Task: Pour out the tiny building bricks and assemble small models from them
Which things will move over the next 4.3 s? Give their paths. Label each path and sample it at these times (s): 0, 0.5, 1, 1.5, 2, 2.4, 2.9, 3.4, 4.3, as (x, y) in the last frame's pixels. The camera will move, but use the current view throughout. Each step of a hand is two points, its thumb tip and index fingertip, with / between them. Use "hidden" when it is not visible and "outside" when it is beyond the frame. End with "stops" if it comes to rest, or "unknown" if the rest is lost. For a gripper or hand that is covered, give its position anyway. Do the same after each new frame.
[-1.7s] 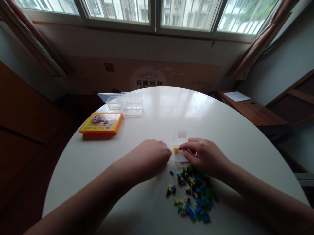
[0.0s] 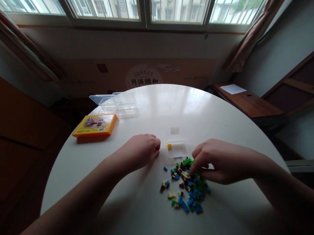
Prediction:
left hand: (157, 151)/(155, 155) (157, 151)/(155, 155) (157, 152)/(154, 154) (156, 151)/(154, 154) (154, 150)/(153, 156) (155, 150)/(154, 155) (155, 150)/(153, 155) (160, 152)/(158, 150) (164, 156)/(165, 152)
right hand: (206, 172)/(198, 184) (199, 171)/(198, 181) (193, 173)/(198, 179) (186, 150)/(184, 153) (179, 147)/(174, 149) (180, 150)/(174, 152) (179, 149)/(174, 151) (178, 150)/(173, 152) (176, 148)/(174, 151)

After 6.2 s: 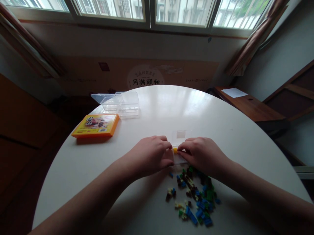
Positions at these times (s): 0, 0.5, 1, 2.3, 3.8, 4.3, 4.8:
left hand: (171, 163)/(169, 157) (165, 160)/(168, 153) (154, 155)/(159, 157) (158, 157)/(158, 163) stops
right hand: (182, 151)/(180, 155) (181, 152)/(180, 155) (185, 148)/(183, 149) (200, 206)/(201, 213) (195, 192)/(194, 197) (187, 198)/(196, 201) (190, 153)/(188, 155)

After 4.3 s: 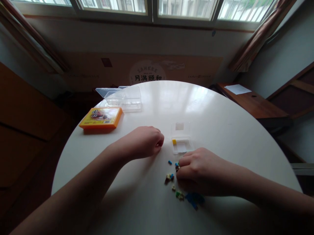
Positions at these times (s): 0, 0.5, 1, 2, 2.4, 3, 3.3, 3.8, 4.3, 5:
tiny yellow building brick: hidden (183, 141) (178, 140) (175, 141) (176, 141) (176, 141) (176, 141) (175, 139) (179, 139) (179, 136)
left hand: (157, 147)/(157, 151) (157, 146)/(157, 151) (158, 146)/(157, 151) (158, 146)/(157, 151) (158, 147)/(157, 151) (159, 147)/(157, 151) (159, 146)/(157, 151) (159, 145)/(160, 148) (181, 142)/(179, 145) (182, 136)/(180, 139)
right hand: (183, 181)/(190, 184) (187, 143)/(186, 145) (183, 142)/(179, 144) (184, 144)/(177, 145) (183, 143)/(175, 143) (182, 143)/(175, 144) (182, 143)/(175, 144) (183, 141)/(175, 142) (183, 141)/(179, 138) (185, 139)/(180, 136)

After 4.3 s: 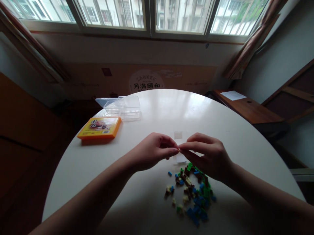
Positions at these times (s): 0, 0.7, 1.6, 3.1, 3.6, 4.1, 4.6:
left hand: (181, 153)/(179, 155) (182, 147)/(180, 149) (172, 155)/(169, 158) stops
right hand: (183, 152)/(179, 149) (185, 150)/(180, 147) (180, 152)/(178, 155) (181, 154)/(174, 153) stops

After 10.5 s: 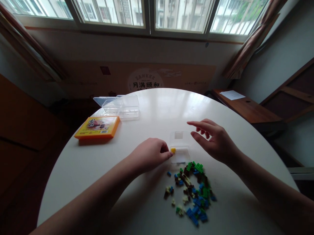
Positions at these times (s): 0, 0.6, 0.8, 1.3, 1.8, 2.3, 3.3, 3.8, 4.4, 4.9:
small clear plastic box with hinged lid: (180, 151) (181, 151) (181, 153) (179, 150) (178, 149) (177, 149) (214, 117) (213, 107) (213, 105) (214, 105)
left hand: (174, 154)/(168, 158) (173, 153)/(167, 157) (173, 154)/(168, 157) (168, 146)/(169, 145) (173, 154)/(172, 145) (170, 142)/(169, 137) (157, 126)/(158, 128) (158, 127)/(158, 129) (159, 128)/(159, 130) (149, 129)/(146, 121)
right hand: (193, 134)/(187, 125) (190, 137)/(185, 136) (193, 151)/(186, 147) (191, 160)/(185, 153) (189, 159)/(184, 155) (183, 156)/(179, 149) (222, 121)/(216, 117) (216, 110)/(216, 106) (217, 106)/(217, 100) (218, 109)/(221, 96)

